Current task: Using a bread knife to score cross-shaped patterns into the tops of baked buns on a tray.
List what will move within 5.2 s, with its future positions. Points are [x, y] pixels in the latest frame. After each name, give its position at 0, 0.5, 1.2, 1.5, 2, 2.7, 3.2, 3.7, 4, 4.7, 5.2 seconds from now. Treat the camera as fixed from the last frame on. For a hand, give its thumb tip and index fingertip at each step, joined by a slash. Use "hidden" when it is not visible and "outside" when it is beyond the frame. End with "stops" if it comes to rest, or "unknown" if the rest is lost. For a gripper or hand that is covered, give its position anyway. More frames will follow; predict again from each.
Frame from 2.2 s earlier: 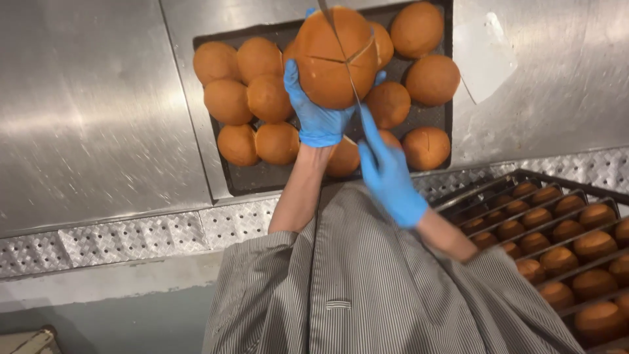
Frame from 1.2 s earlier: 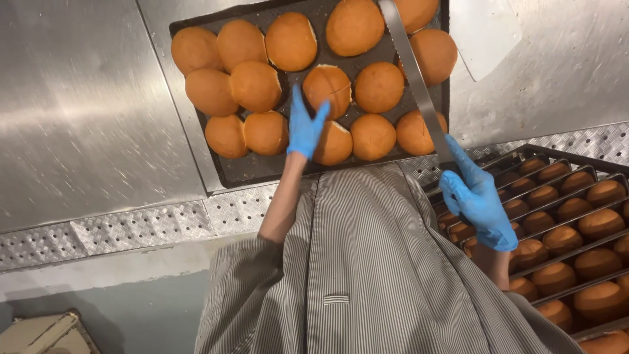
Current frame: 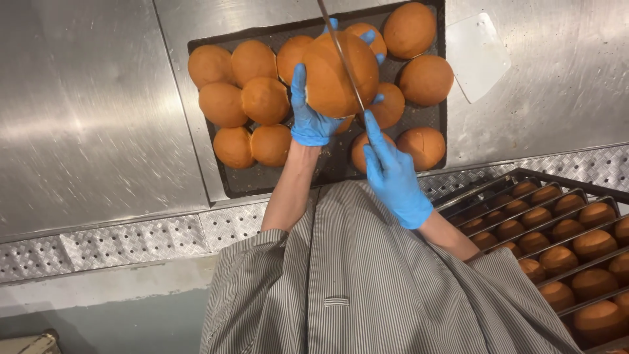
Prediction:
long serrated bread knife: [345, 64] [332, 75] [381, 126] [353, 66] [328, 70] [318, 92] [383, 58] [331, 50] [324, 42] [340, 126] [414, 97]
round baked bun: [340, 74] [324, 65] [260, 41] [316, 60] [321, 72] [289, 51] [304, 55] [319, 56] [324, 64] [282, 57] [327, 157]
left hand: [300, 69]/[335, 43] [290, 62]/[326, 40] [225, 52]/[249, 15] [266, 59]/[291, 27] [274, 66]/[291, 30] [246, 54]/[263, 17] [260, 52]/[289, 28] [279, 54]/[301, 16] [284, 65]/[307, 29] [246, 61]/[269, 38] [320, 151]/[314, 141]
right hand: [371, 153]/[371, 117] [362, 160]/[361, 123] [413, 191]/[406, 160] [372, 148]/[377, 107] [357, 161]/[355, 124] [369, 173]/[362, 141] [392, 156]/[398, 116] [356, 146]/[360, 107] [352, 142]/[350, 99] [388, 192]/[381, 156] [453, 180]/[452, 140]

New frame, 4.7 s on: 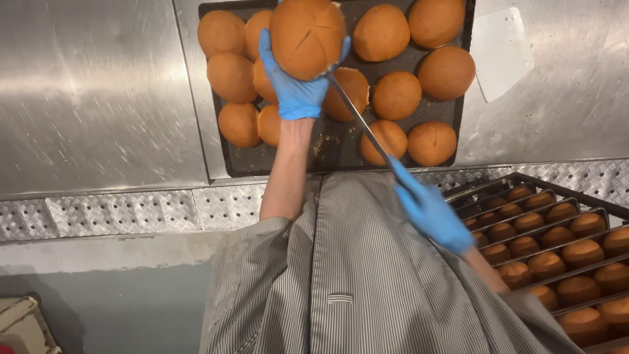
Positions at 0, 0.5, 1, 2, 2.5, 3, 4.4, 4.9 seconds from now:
long serrated bread knife: [358, 116] [437, 93] [403, 74] [528, 49] [550, 30] [457, 45] [367, 53] [400, 129]
round baked bun: [308, 36] [333, 137] [340, 173] stops
round baked bun: [446, 73] [446, 73] [446, 73] [449, 77] [466, 91] [455, 59] [376, 68] [304, 30]
left hand: [267, 36]/[294, 14] [330, 140]/[324, 129] [300, 130]/[268, 103] [448, 64]/[452, 35] [457, 67]/[462, 70] [410, 41]/[451, 23] [328, 58]/[360, 35] [262, 28]/outside
right hand: [400, 188]/[397, 151] [467, 182]/[470, 142] [436, 155]/[435, 117] [479, 100]/[507, 85] [499, 92]/[522, 69] [467, 141]/[484, 103] [391, 147]/[397, 115] [433, 188]/[432, 157]

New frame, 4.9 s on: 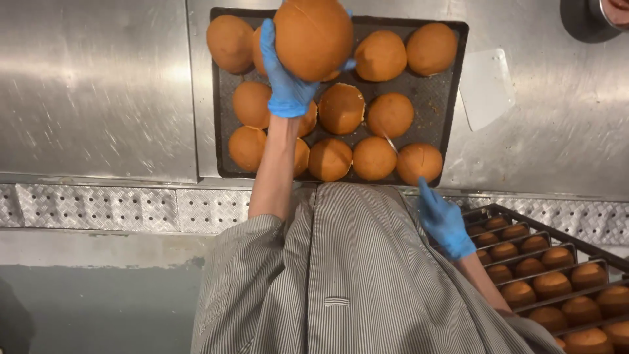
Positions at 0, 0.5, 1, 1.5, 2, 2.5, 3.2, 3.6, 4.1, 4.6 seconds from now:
long serrated bread knife: [391, 145] [359, 50] [350, 51] [345, 72] [409, 65] [358, 43] [365, 40] [423, 151] [539, 140] [551, 130]
round baked bun: [313, 37] [349, 57] [354, 67] [338, 49] [339, 40] [348, 35] [365, 52] [386, 14] [443, 126] [429, 122]
round baked bun: [431, 48] [431, 48] [431, 48] [431, 48] [431, 48] [431, 48] [431, 48] [431, 48] [431, 48] [440, 60]
left hand: [273, 31]/[305, 7] [304, 46]/[335, 17] [310, 62]/[335, 46] [297, 42]/[334, 25] [297, 36]/[318, 12] [304, 35]/[339, 14] [321, 50]/[351, 31] [349, 9]/outside [447, 126]/[447, 103] [454, 78]/[455, 51]
right hand: [417, 204]/[419, 174] [369, 144]/[380, 106] [363, 148]/[370, 110] [371, 156]/[374, 122] [407, 157]/[418, 122] [368, 139]/[377, 101] [370, 142]/[380, 103] [433, 216]/[441, 188] [501, 197]/[526, 180] [510, 190]/[537, 170]

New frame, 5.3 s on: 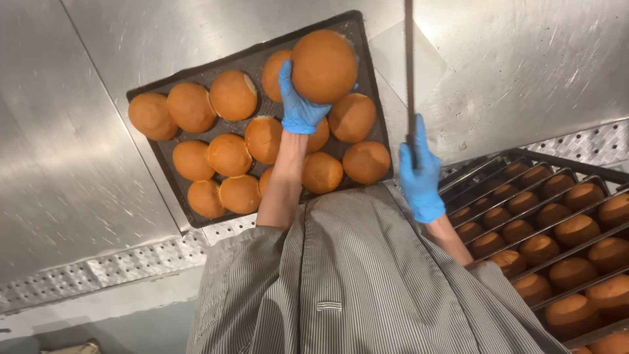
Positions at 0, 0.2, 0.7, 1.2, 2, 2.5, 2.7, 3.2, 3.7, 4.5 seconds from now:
long serrated bread knife: [410, 64] [331, 65] [256, 112] [215, 118] [271, 102] [195, 117] [200, 108] [180, 107] [295, 114] [195, 133]
round baked bun: [323, 66] [318, 65] [257, 89] [231, 100] [194, 99] [200, 101] [215, 109] [200, 103] [144, 100] [170, 114]
left hand: [288, 63]/[315, 50] [274, 68]/[303, 50] [212, 102]/[241, 72] [181, 121]/[208, 87] [132, 125]/[153, 78] [155, 120]/[174, 97] [163, 128]/[186, 93] [148, 124]/[175, 93] [92, 128]/[123, 87] [123, 133]/[126, 89]
right hand: [403, 148]/[419, 113] [354, 154]/[359, 116] [296, 183]/[286, 155] [267, 188]/[249, 162] [308, 186]/[300, 155] [252, 188]/[233, 162] [254, 183]/[233, 156] [245, 182]/[224, 154] [328, 191]/[315, 165] [254, 202]/[235, 175]

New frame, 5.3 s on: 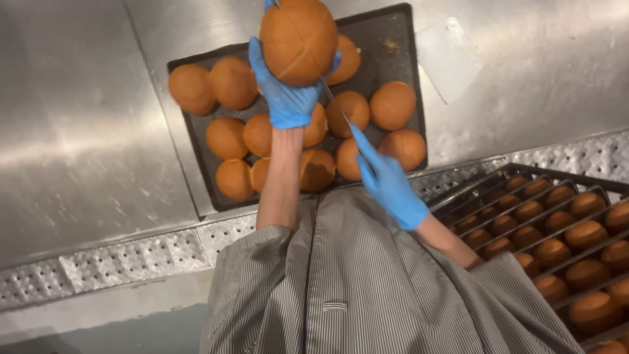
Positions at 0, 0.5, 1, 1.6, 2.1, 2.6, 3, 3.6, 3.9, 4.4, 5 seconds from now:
long serrated bread knife: [320, 79] [486, 73] [460, 42] [341, 56] [324, 52] [314, 44] [251, 59] [251, 81] [248, 73] [327, 70] [226, 70]
round baked bun: [298, 39] [388, 39] [380, 37] stops
round baked bun: [192, 88] [192, 88] [198, 86] [212, 85] [210, 96] [259, 96] [262, 66] [242, 66] [245, 68] [186, 64] [218, 60]
round baked bun: [233, 83] [233, 83] [233, 83] [240, 79] [249, 107] [198, 102] stops
left hand: [260, 41]/[285, 16] [374, 36]/[359, 24] [188, 75]/[157, 57] [219, 92]/[193, 66] [199, 94]/[191, 80] [196, 102]/[232, 63] [216, 70]/[241, 52] [202, 74]/[228, 49] [198, 70]/[227, 37] [138, 88]/[158, 47] [169, 85]/[188, 37]
right hand: [361, 161]/[358, 125] [495, 155]/[499, 121] [460, 128]/[471, 93] [363, 138]/[366, 101] [344, 125]/[342, 96] [340, 127]/[343, 89] [303, 145]/[290, 109] [298, 152]/[284, 119] [302, 151]/[289, 118] [365, 155]/[353, 125] [287, 148]/[269, 112]

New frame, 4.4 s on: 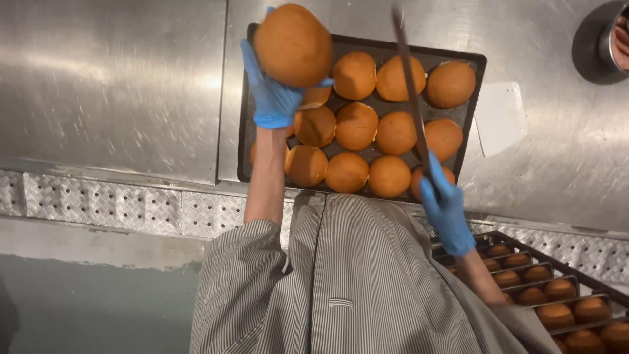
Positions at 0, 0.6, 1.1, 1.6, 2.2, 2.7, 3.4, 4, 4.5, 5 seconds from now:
long serrated bread knife: [414, 98] [344, 66] [346, 96] [351, 125] [349, 61] [347, 67] [306, 115] [362, 113] [380, 99] [400, 92]
round baked bun: [293, 45] [333, 54] [331, 66] [286, 39] [331, 61] [336, 65] [267, 58] [274, 54] stops
round baked bun: [314, 95] [314, 95] [314, 95] [314, 95] [314, 95] [314, 95] [314, 95] [314, 95] [300, 73] [362, 81]
left hand: [247, 50]/[273, 20] [286, 59]/[314, 24] [291, 64]/[320, 35] [245, 46]/[272, 14] [292, 62]/[312, 28] [297, 65]/[323, 37] [224, 56]/[252, 31] [270, 52]/[251, 35] [313, 87]/[287, 74] [313, 77]/[336, 70]
right hand: [418, 186]/[418, 156] [363, 156]/[367, 118] [362, 166]/[364, 131] [393, 192]/[389, 164] [365, 149]/[372, 111] [361, 156]/[365, 118] [335, 172]/[329, 138] [373, 195]/[379, 164] [390, 179]/[394, 150] [397, 175]/[406, 143]

